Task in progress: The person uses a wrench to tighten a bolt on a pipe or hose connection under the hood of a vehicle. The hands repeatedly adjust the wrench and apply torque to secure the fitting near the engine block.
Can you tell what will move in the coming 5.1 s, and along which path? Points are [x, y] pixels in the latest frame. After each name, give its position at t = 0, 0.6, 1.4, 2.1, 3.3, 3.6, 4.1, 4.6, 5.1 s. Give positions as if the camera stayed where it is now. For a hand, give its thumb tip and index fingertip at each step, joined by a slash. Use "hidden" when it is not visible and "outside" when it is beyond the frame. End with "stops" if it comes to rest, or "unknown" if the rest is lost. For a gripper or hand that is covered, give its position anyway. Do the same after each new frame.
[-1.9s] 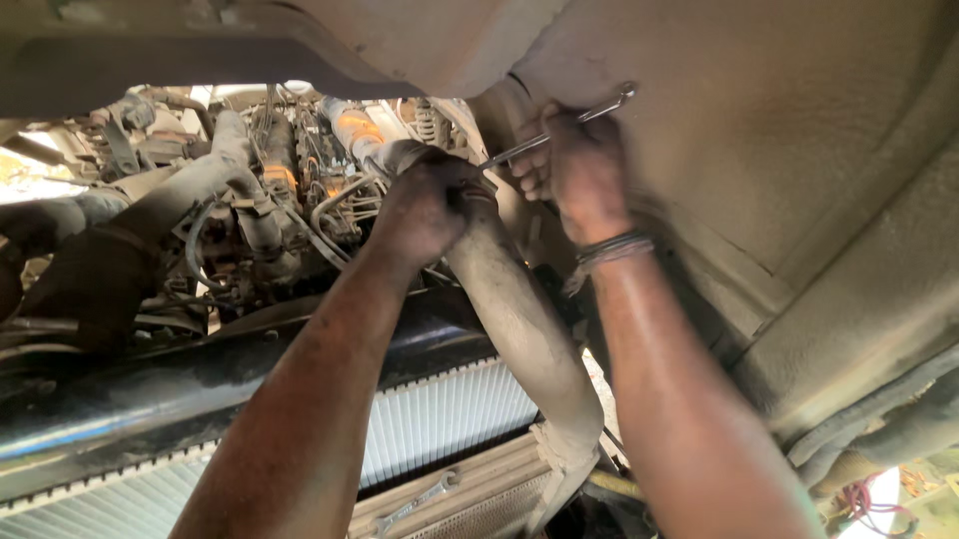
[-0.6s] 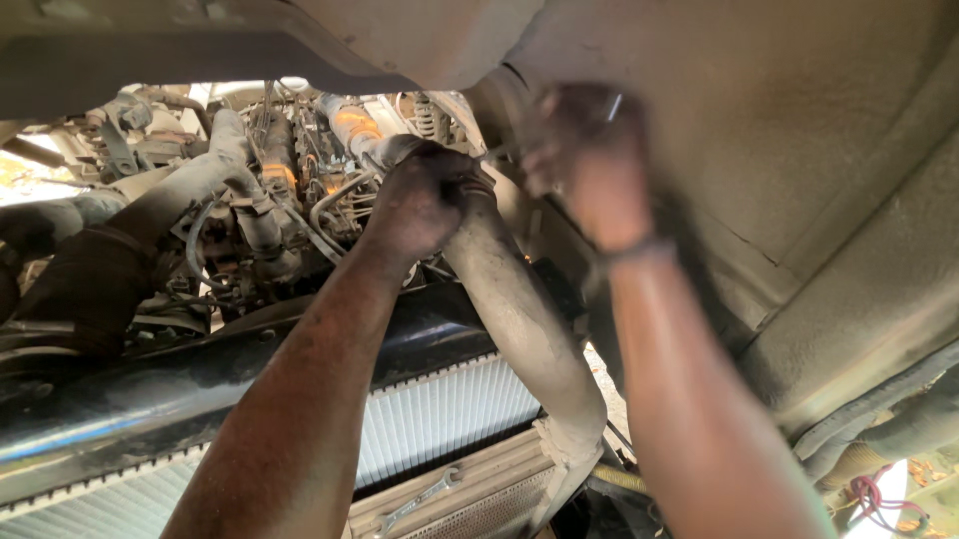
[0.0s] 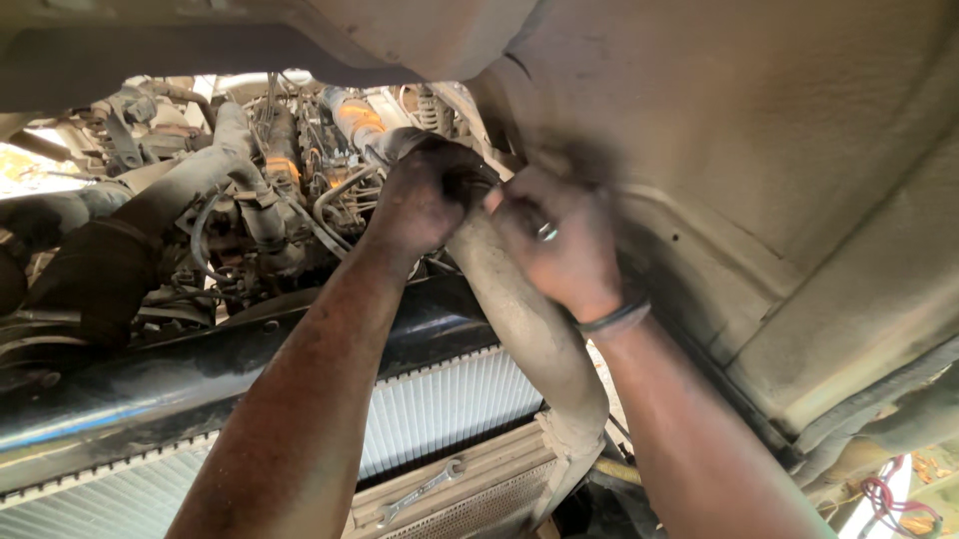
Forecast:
long silver ring wrench: [517, 207] [541, 135] [545, 137] [524, 155] [549, 122] [550, 125] [516, 211] [547, 124] [544, 138]
right hand: [497, 205]/[502, 196] [566, 102]/[551, 112] [563, 112]/[541, 123] [529, 143]/[513, 141] [590, 76]/[581, 98] [582, 99]/[560, 111] [504, 238]/[499, 201] [561, 95]/[539, 113] [569, 115]/[547, 120]

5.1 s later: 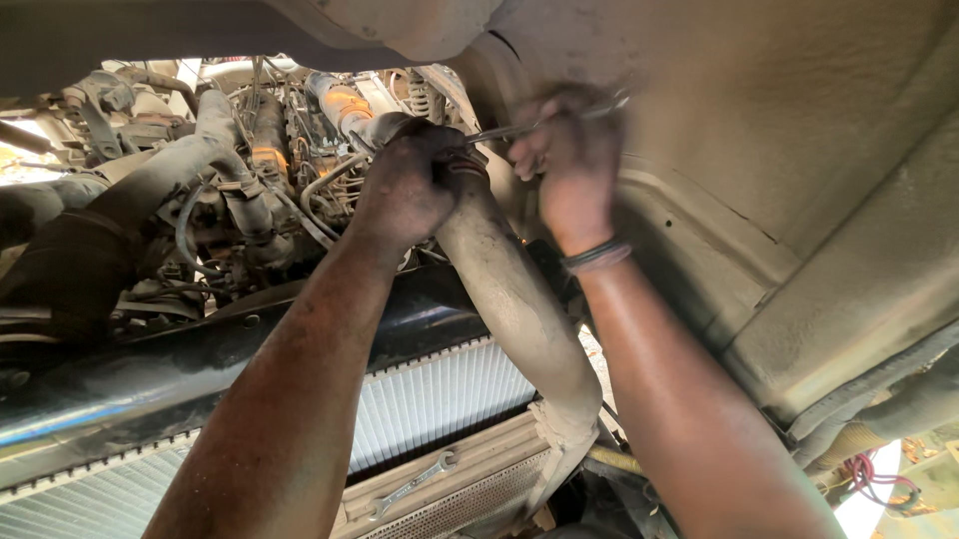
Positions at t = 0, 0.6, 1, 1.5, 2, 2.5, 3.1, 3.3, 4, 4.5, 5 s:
long silver ring wrench: [536, 126] [530, 119] [486, 217] [464, 225] [527, 97] [541, 111] [494, 144] hidden hidden hidden hidden
left hand: [454, 168]/[466, 149] [460, 171]/[464, 125] [465, 169]/[466, 165] [456, 171]/[463, 156] [447, 176]/[462, 153] [449, 163]/[458, 146] [457, 143]/[446, 142] [445, 137]/[455, 143] [443, 143]/[442, 156] [429, 149]/[443, 162] [425, 143]/[447, 161]
right hand: [561, 102]/[539, 107] [555, 114]/[528, 108] [461, 246]/[464, 225] [461, 264]/[466, 228] [549, 60]/[529, 87] [573, 91]/[548, 135] [486, 148]/[492, 147] [484, 138]/[481, 143] [473, 151]/[482, 163] [441, 146]/[478, 121] [457, 141]/[481, 136]

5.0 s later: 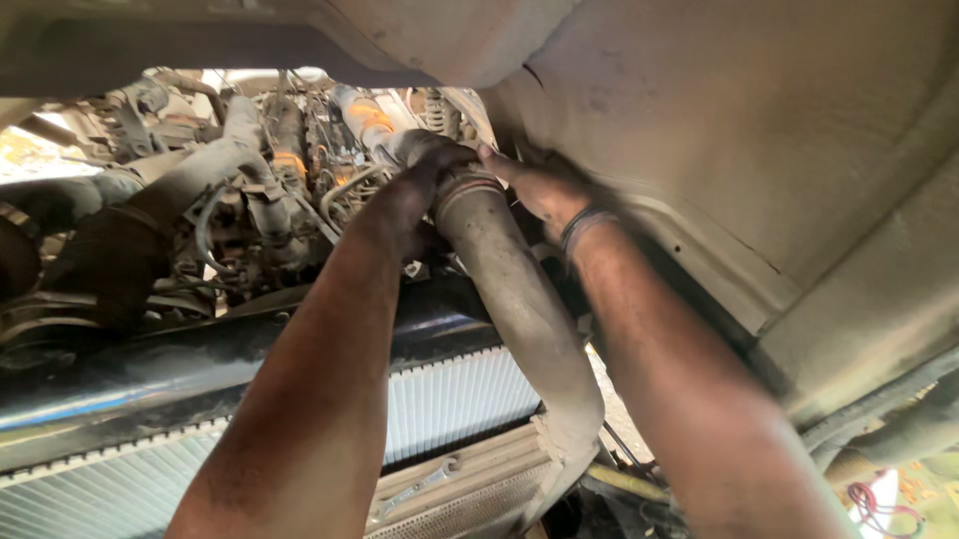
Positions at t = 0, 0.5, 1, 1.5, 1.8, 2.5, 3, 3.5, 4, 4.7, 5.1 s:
long silver ring wrench: hidden hidden hidden [513, 159] [542, 126] [477, 213] [508, 103] [472, 229] [465, 215] [457, 224] [461, 212]
left hand: [451, 150]/[469, 167] [446, 147]/[466, 177] [448, 164]/[457, 197] [456, 164]/[452, 148] [454, 164]/[470, 146] [447, 168]/[462, 157] [441, 170]/[458, 155] [455, 170]/[465, 156] [454, 183]/[464, 162] [446, 197]/[463, 169] [469, 208]/[472, 189]
right hand: [482, 149]/[501, 146] [475, 143]/[476, 151] [470, 147]/[468, 165] [501, 158]/[514, 158] [576, 118]/[549, 127] [473, 249]/[472, 212] [527, 63]/[517, 76] [464, 287]/[464, 253] [464, 273]/[462, 258] [471, 313]/[442, 263] [505, 153]/[499, 132]

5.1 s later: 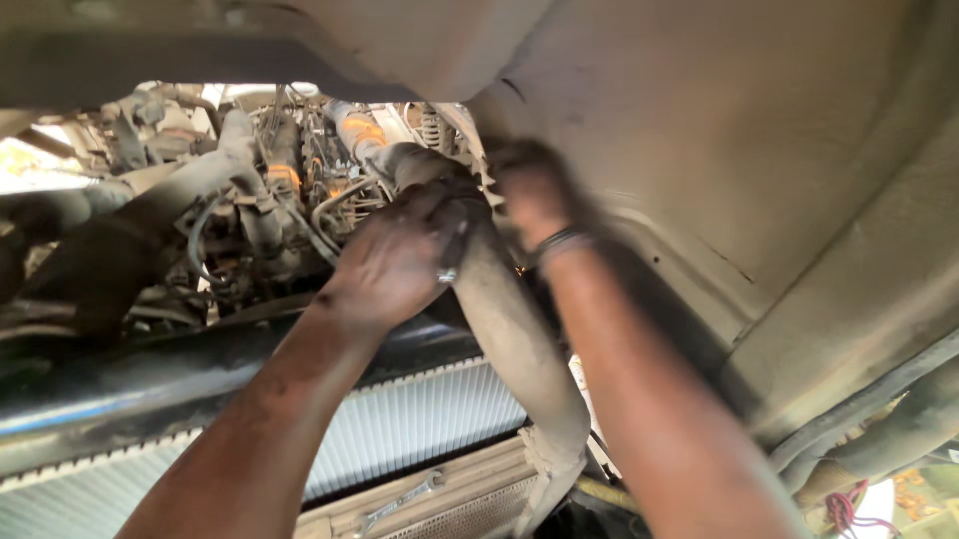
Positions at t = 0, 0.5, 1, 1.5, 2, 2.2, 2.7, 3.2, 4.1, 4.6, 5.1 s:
long silver ring wrench: [453, 237] [462, 230] [455, 130] [488, 124] [489, 182] [470, 237] [460, 246] [437, 245] [463, 142] [473, 137] [468, 158]
left hand: [460, 233]/[464, 215] [474, 221]/[464, 219] [472, 134]/[461, 151] [497, 134]/[484, 139] [489, 192]/[481, 189] [469, 246]/[463, 226] [445, 241]/[460, 213] [426, 208]/[425, 174] [427, 206]/[433, 177] [425, 213]/[441, 182] [432, 222]/[443, 186]
right hand: [500, 177]/[495, 157] [494, 194]/[480, 177] [495, 189]/[480, 178] [486, 189]/[473, 178] [475, 191]/[472, 179] [473, 196]/[461, 179] [484, 201]/[485, 187] [427, 287]/[438, 271] [489, 106]/[482, 109] [498, 110]/[490, 114] [480, 134]/[483, 141]

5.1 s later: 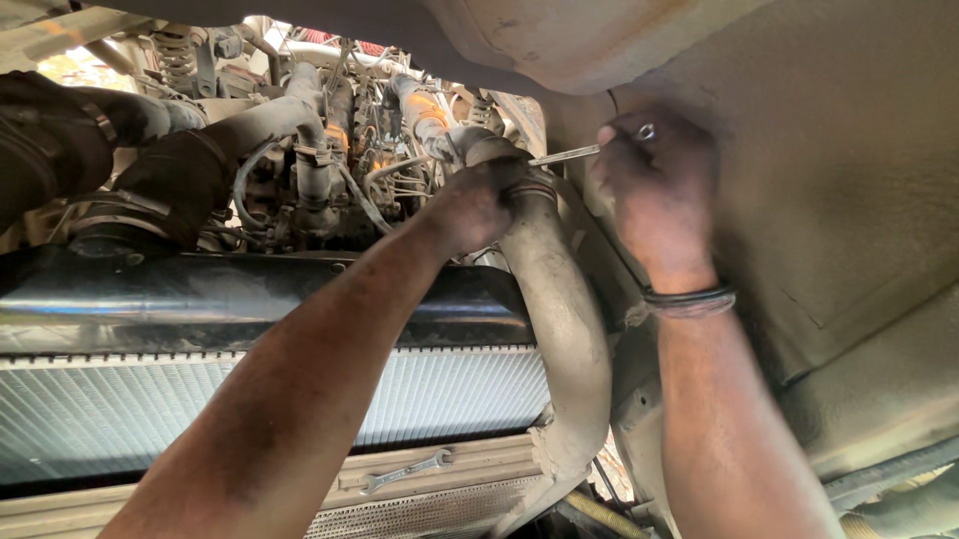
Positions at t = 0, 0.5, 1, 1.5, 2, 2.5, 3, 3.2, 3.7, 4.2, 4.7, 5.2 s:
long silver ring wrench: [583, 151] [562, 214] [516, 237] [512, 240] [551, 200] [581, 131] [576, 147] [540, 240] [533, 238] [566, 203] [593, 152] [589, 142]
left hand: [507, 207]/[523, 174] [514, 185]/[531, 172] [523, 175]/[508, 165] [516, 166]/[510, 163] [513, 150]/[494, 157] [512, 170]/[523, 169] [511, 184]/[523, 173] [513, 175]/[528, 171] [526, 173]/[515, 167] [517, 142]/[509, 153] [514, 157]/[523, 158] [508, 167]/[522, 167]
right hand: [603, 130]/[602, 137] [561, 251]/[567, 220] [505, 308]/[500, 263] [505, 293]/[507, 276] [578, 243]/[559, 226] [641, 106]/[628, 98] [603, 120]/[613, 133] [562, 275]/[564, 264] [535, 303]/[534, 292] [579, 229]/[584, 227] [627, 140]/[632, 138] [630, 120]/[628, 122]

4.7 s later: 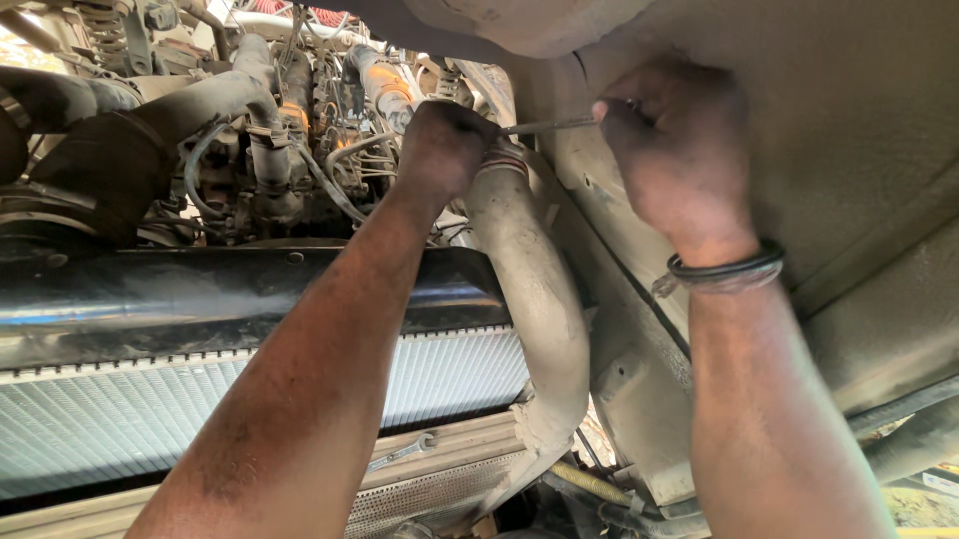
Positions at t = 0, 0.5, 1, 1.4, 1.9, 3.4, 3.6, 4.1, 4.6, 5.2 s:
long silver ring wrench: [569, 123] [566, 112] [569, 99] [545, 150] [521, 217] [494, 218] [518, 212] [565, 106] [562, 102] [563, 90]
left hand: [489, 132]/[498, 132] [482, 143]/[498, 143] [482, 145]/[501, 148] [475, 128]/[447, 145] [483, 138]/[481, 135] [496, 138]/[482, 136] [501, 128]/[482, 136] [483, 140]/[499, 129] [504, 172]/[491, 131] [500, 156]/[505, 141]
right hand: [605, 109]/[611, 107] [607, 86]/[606, 89] [611, 67]/[598, 81] [575, 168]/[607, 187] [512, 294]/[533, 308] [493, 292]/[511, 298] [519, 266]/[550, 283] [624, 68]/[632, 85] [611, 72]/[617, 78] [612, 50]/[625, 64]

